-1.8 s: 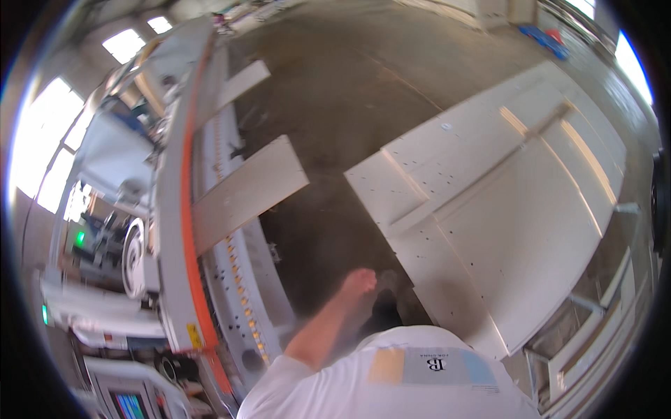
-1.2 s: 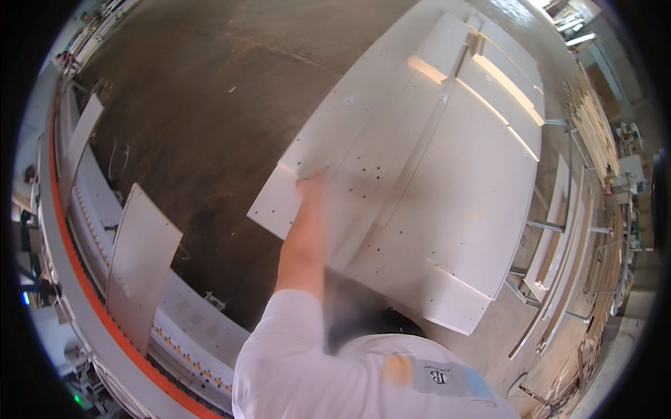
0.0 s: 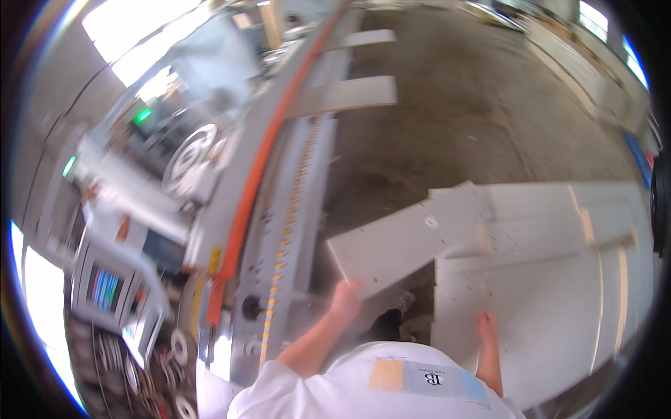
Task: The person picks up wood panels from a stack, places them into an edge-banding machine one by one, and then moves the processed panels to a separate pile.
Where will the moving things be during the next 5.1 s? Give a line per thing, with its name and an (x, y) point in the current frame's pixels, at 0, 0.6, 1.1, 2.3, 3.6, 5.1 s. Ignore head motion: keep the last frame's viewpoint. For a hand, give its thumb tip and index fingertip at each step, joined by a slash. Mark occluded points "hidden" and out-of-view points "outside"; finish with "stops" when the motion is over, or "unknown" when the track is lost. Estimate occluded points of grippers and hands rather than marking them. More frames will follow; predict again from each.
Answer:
long white drilled panel with label: (414, 237) (360, 315) (313, 353) (284, 365) (315, 350) (312, 277)
left hand: (361, 283)/(364, 277) (279, 383)/(282, 375) (247, 391)/(246, 392) (229, 390)/(219, 386) (256, 387)/(247, 381) (269, 306)/(264, 297)
right hand: (480, 315)/(479, 315) (458, 252)/(454, 257) (409, 305)/(413, 312) (355, 321)/(362, 320) (404, 344)/(405, 342) (385, 298)/(393, 296)

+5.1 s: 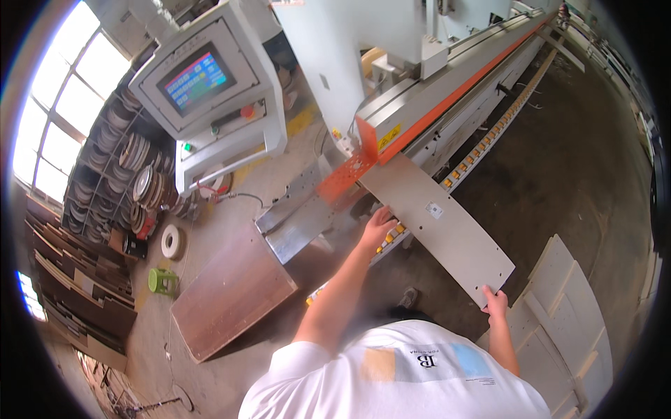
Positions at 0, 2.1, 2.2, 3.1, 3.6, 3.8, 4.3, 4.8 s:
long white drilled panel with label: (440, 222) (476, 100) (476, 100) (476, 100) (476, 100) (476, 100) hidden hidden
left hand: (395, 223)/(389, 208) (451, 289)/(452, 282) (454, 293)/(453, 287) (526, 200)/(521, 202) (556, 175)/(554, 175) (567, 172)/(563, 172) (601, 212)/(599, 209) (622, 266)/(620, 266)
right hand: (487, 288)/(488, 290) (458, 357)/(453, 356) (459, 358)/(453, 357) (552, 270)/(554, 278) (561, 266)/(559, 290) (566, 269)/(558, 290) (590, 294)/(583, 297) (583, 335)/(582, 331)

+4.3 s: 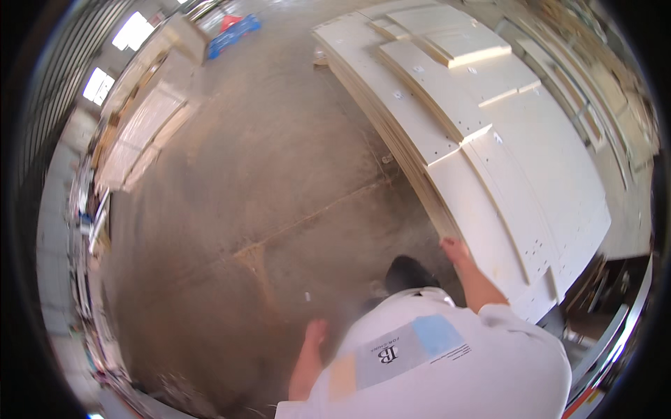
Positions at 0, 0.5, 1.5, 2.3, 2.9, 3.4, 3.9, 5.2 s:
long white drilled panel with label: (401, 102) (397, 101) (390, 106) (432, 88) (441, 99) (441, 99) hidden hidden
long white panel with green and yellow stickers: (341, 40) (341, 40) (341, 40) (341, 40) (342, 43) (335, 46) (405, 51) (488, 139)
left hand: (325, 322)/(324, 325) (297, 212)/(300, 214) (359, 91)/(360, 94) (370, 75)/(369, 80) (321, 37)/(318, 35) (312, 45)/(308, 45) (377, 46)/(376, 45) (428, 102)/(422, 105)
right hand: (442, 242)/(445, 241) (433, 172)/(435, 181) (424, 205)/(417, 211) (454, 125)/(457, 132) (355, 86)/(363, 93) (341, 82)/(354, 90) (449, 119)/(463, 123) (493, 205)/(510, 221)

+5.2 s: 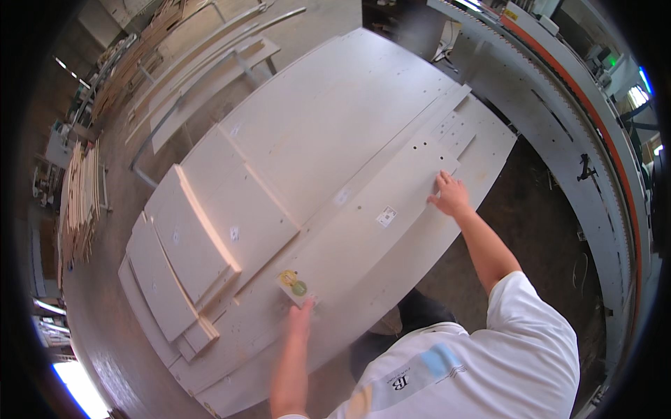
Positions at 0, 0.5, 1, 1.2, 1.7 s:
long white panel with green and yellow stickers: (375, 224) (433, 152) (440, 141) stops
left hand: (309, 299)/(309, 303) (382, 216)/(376, 232) (390, 205)/(384, 221) (389, 223)/(379, 232) (384, 291)/(384, 290)
right hand: (430, 199)/(440, 174) (423, 190)/(438, 162) (432, 178)/(445, 151) stops

